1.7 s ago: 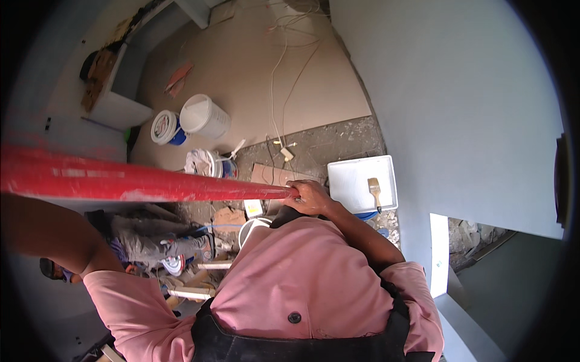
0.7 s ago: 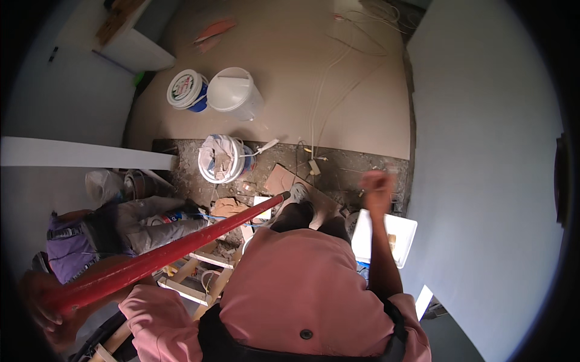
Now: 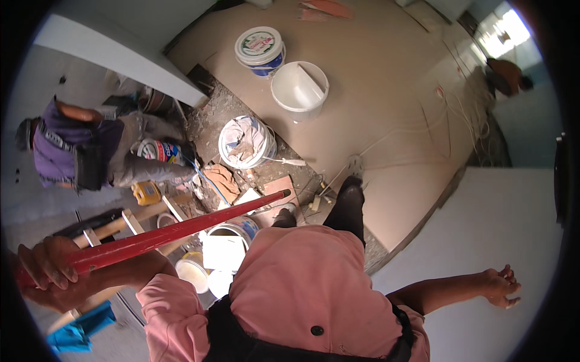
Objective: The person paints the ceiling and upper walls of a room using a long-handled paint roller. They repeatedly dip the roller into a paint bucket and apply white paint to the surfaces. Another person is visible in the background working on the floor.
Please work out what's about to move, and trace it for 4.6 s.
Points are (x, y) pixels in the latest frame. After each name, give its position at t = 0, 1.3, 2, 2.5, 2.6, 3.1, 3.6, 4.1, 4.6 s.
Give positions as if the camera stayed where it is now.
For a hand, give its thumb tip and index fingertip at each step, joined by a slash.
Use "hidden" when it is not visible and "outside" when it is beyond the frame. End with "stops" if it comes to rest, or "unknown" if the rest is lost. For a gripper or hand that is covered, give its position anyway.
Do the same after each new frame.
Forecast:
right hand: (517, 282)/(518, 296) (284, 137)/(270, 135) (214, 171)/(215, 173) (224, 203)/(225, 211) (224, 213)/(227, 219) (224, 238)/(235, 240) (220, 250)/(233, 249) (231, 259)/(237, 257) (239, 204)/(234, 204)

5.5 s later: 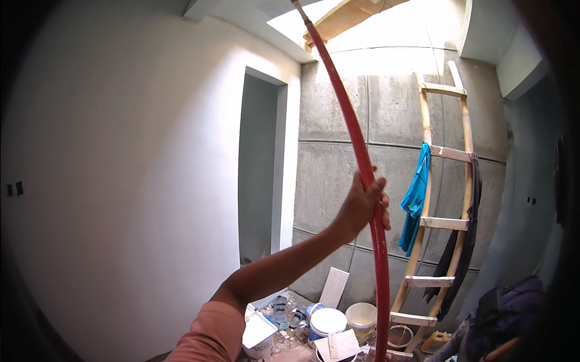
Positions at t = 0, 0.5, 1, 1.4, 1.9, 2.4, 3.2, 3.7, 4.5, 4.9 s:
paint roller with long red pole: (363, 163) (419, 187) (391, 169) (342, 148) (380, 147) (352, 138) (367, 135) (411, 164) (347, 143) (382, 157)
left hand: (381, 178)/(376, 170) (451, 213)/(433, 195) (415, 191)/(401, 173) (354, 151)/(344, 139) (402, 155)/(386, 141) (362, 138)/(347, 127) (382, 137)/(368, 132) (436, 183)/(420, 169) (356, 145)/(342, 135) (395, 163)/(376, 148)
right hand: outside/(374, 359) (420, 352)/(422, 342) (413, 322)/(414, 314) (386, 287)/(387, 277) (410, 324)/(411, 313) (395, 306)/(393, 295) (409, 304)/(406, 296) (419, 338)/(419, 327) (384, 282)/(383, 274) (409, 299)/(407, 292)

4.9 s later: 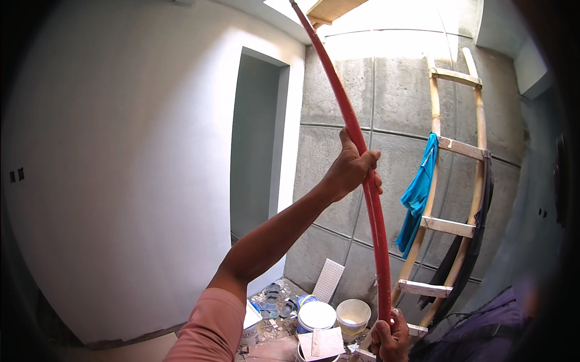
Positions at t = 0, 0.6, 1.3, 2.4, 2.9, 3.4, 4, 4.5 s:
paint roller with long red pole: (358, 140) (325, 119) (414, 135) (365, 111) (444, 155) (419, 151) (318, 98) (304, 98)
left hand: (374, 149)/(354, 130) (338, 119)/(323, 108) (437, 149)/(419, 140) (378, 114)/(370, 112) (471, 180)/(454, 165) (444, 173)/(426, 159) (326, 90)/(323, 92) (317, 91)/(315, 93)
right hand: (379, 318)/(379, 308) (365, 279)/(366, 269) (431, 331)/(431, 320) (405, 296)/(408, 282) (435, 357)/(440, 342) (420, 344)/(422, 333) (371, 271)/(373, 257) (354, 272)/(358, 258)

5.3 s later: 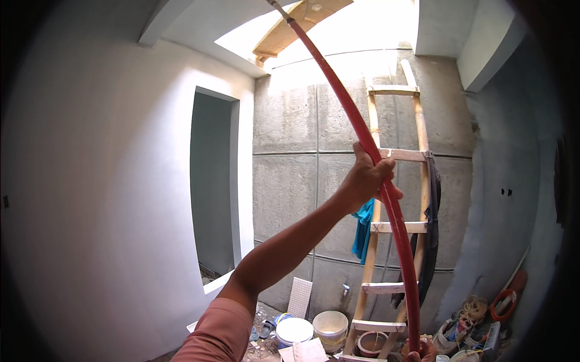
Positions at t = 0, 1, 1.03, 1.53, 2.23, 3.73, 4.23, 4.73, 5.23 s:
paint roller with long red pole: (370, 148) (384, 177) (383, 176) (360, 170) (336, 158) (431, 162) (405, 153) (436, 176) (440, 190)
left hand: (392, 160)/(373, 149) (401, 212)/(394, 183) (398, 210)/(392, 181) (373, 199)/(368, 177) (350, 170)/(345, 155) (453, 177)/(438, 159) (424, 166)/(413, 150) (464, 209)/(452, 185) (463, 229)/(456, 205)
right hand: (408, 352)/(411, 339) outside outside outside outside/(360, 351) outside outside outside outside

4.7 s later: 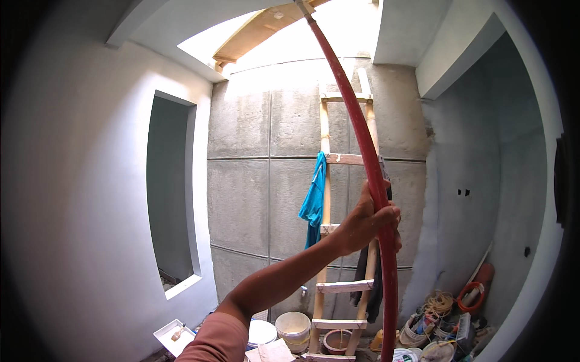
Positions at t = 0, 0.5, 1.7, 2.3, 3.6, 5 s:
paint roller with long red pole: (375, 179) (381, 192) (352, 185) (327, 157) (306, 157) (255, 168)
left hand: (398, 210)/(388, 187) (399, 229)/(392, 207) outside/(286, 353) (257, 319)/(257, 316) (249, 300)/(249, 298) (236, 304)/(235, 303)
right hand: outside outside (328, 243)/(318, 240) (335, 140)/(328, 152) (308, 140)/(305, 152) (237, 165)/(240, 173)

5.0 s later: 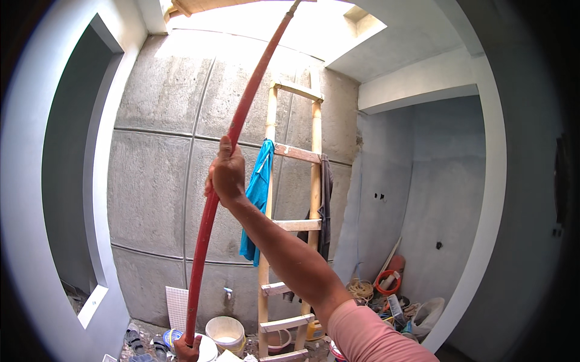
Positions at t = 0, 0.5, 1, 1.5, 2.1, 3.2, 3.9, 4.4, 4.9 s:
paint roller with long red pole: (230, 147) (284, 158) (244, 148) (195, 152) (285, 160) (373, 157) (298, 157) (337, 163) (389, 161)
left hand: (199, 337)/(194, 335) (220, 332)/(210, 334) (199, 313)/(192, 318) (184, 323)/(181, 328) (246, 323)/(240, 326) (298, 323)/(287, 324) (250, 347)/(243, 340) (278, 345)/(269, 340) (318, 321)/(308, 323)
right hand: (227, 137)/(217, 150) (288, 143)/(276, 158) (243, 133)/(236, 146) (191, 138)/(188, 149) (286, 152)/(277, 161) (375, 145)/(365, 158) (305, 149)/(291, 167) (350, 156)/(335, 172) (392, 144)/(380, 155)

